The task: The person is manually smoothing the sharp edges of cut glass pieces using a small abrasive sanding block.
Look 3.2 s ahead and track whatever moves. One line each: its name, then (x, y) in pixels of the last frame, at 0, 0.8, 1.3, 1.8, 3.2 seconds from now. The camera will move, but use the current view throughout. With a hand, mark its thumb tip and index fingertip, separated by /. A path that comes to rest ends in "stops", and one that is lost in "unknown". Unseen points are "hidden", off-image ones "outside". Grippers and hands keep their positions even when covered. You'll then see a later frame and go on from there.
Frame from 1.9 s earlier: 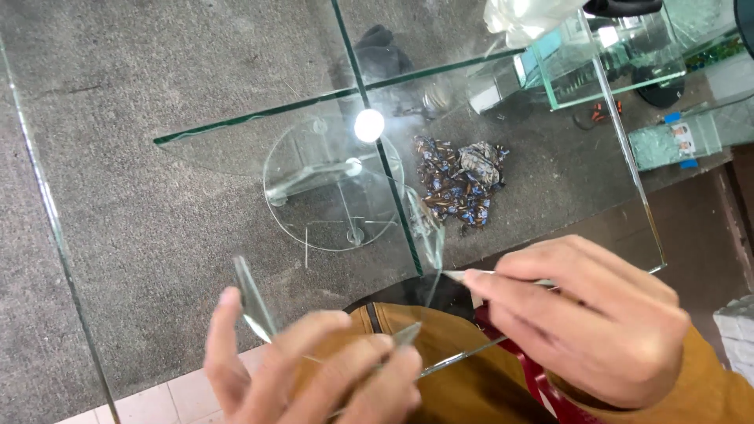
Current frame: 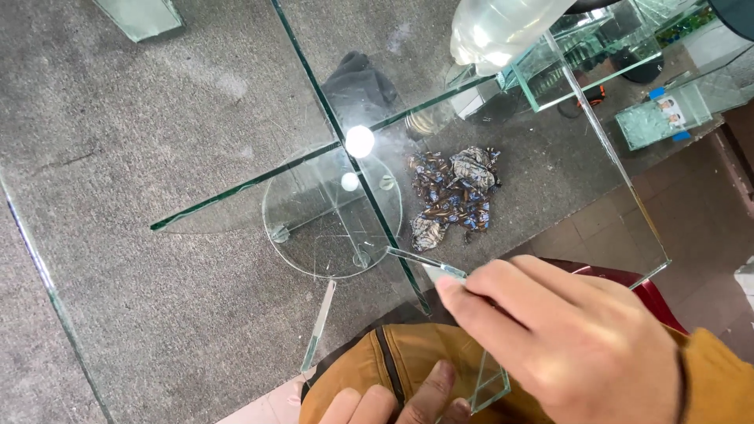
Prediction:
small clear glass assembly: (406, 336) (407, 341) (403, 360) (404, 370) outside
thin abrasive sanding block: (448, 274) (452, 283) (479, 252) (501, 228) (556, 274)
left hand: (454, 377)/(445, 358) (449, 378)/(446, 366) outside/(419, 421) outside unknown
right hand: (459, 291)/(462, 296) (479, 292)/(468, 302) (517, 298)/(485, 281) (528, 231)/(503, 213) (683, 173)/(662, 191)

